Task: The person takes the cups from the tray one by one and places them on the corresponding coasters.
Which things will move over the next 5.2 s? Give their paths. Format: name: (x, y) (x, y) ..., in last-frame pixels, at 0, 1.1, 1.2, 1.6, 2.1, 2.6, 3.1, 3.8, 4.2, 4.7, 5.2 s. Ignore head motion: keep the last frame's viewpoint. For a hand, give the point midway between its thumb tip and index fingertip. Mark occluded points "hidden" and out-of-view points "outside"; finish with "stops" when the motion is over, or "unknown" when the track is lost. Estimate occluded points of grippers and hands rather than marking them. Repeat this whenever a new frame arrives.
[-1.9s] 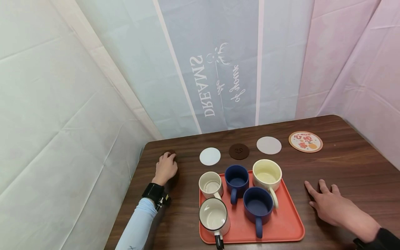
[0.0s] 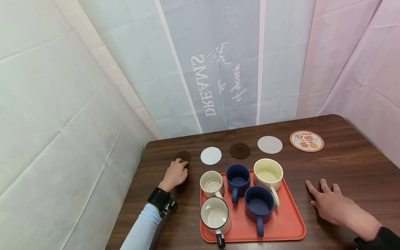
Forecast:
large pale yellow mug: (268, 175) (268, 175) (268, 175) (268, 175) (268, 175) (268, 175) (268, 175) (269, 174) (270, 173) (274, 166) (283, 158)
left hand: (189, 166) (192, 167) (191, 166) (193, 172) (198, 202) (204, 211) stops
right hand: (316, 196) (316, 197) (316, 197) (315, 198) (308, 195) (282, 195) (278, 200) (279, 199) (280, 198) (286, 189) (295, 179)

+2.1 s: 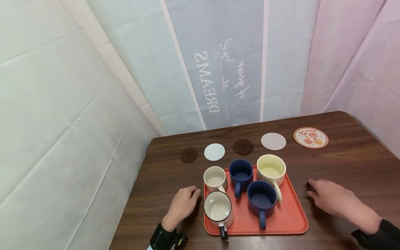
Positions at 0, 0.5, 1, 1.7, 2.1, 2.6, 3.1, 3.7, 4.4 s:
large pale yellow mug: (271, 171) (271, 171) (271, 171) (272, 171) (273, 170) (277, 162) (286, 155) (294, 147) (304, 140)
left hand: (201, 197) (207, 205) stops
right hand: (311, 191) (284, 191) (280, 196) (282, 195) (283, 193) (289, 185) (298, 175) (307, 165) (315, 156)

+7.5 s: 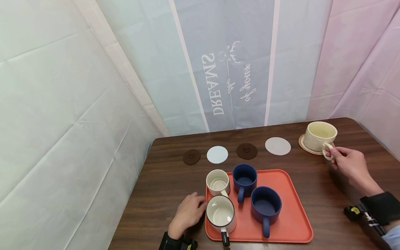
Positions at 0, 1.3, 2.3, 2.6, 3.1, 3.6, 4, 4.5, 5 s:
larger navy blue mug: (266, 204) (266, 204) (267, 202) (270, 199) (270, 199) (271, 197) (275, 190) (281, 174) (280, 163)
right hand: (336, 151) (281, 239) (272, 231) (274, 228) (275, 224) (278, 221) (282, 212) (289, 193) (287, 180)

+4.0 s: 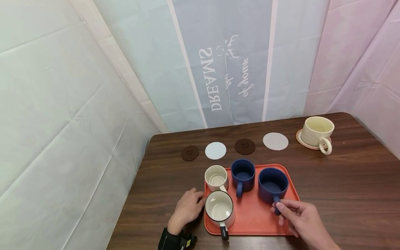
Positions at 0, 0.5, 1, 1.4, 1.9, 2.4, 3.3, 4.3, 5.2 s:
larger navy blue mug: (273, 185) (279, 169) (278, 158) (277, 153) (278, 148) (280, 143) (278, 134) stops
right hand: (280, 207) (287, 188) (285, 174) (284, 167) (285, 161) (288, 154) (286, 144) (285, 141) (290, 140)

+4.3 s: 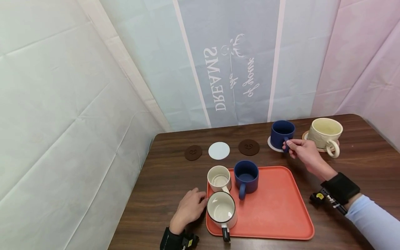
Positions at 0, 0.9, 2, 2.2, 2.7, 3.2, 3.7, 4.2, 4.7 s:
smaller navy blue mug: (246, 176) (246, 176) (246, 176) (246, 176) (246, 176) (247, 176) (247, 176) (249, 173) (251, 162)
right hand: (291, 143) (296, 142) (252, 195) (251, 196) (247, 196) (247, 197) (248, 195) (251, 191) (255, 180)

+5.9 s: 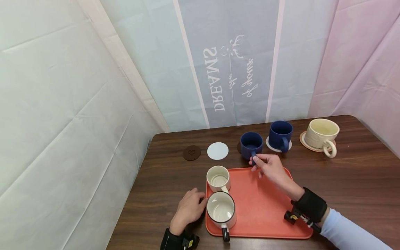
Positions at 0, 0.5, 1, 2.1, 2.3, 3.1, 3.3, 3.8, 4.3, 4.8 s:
left hand: (209, 205) (210, 205) (210, 205) (209, 205) (209, 205) (209, 206) (209, 205) (211, 208) (218, 232) (230, 242)
right hand: (256, 159) (255, 154) (253, 151) (253, 150) (252, 149) (253, 150) (257, 152) (279, 186) (294, 187) (298, 187)

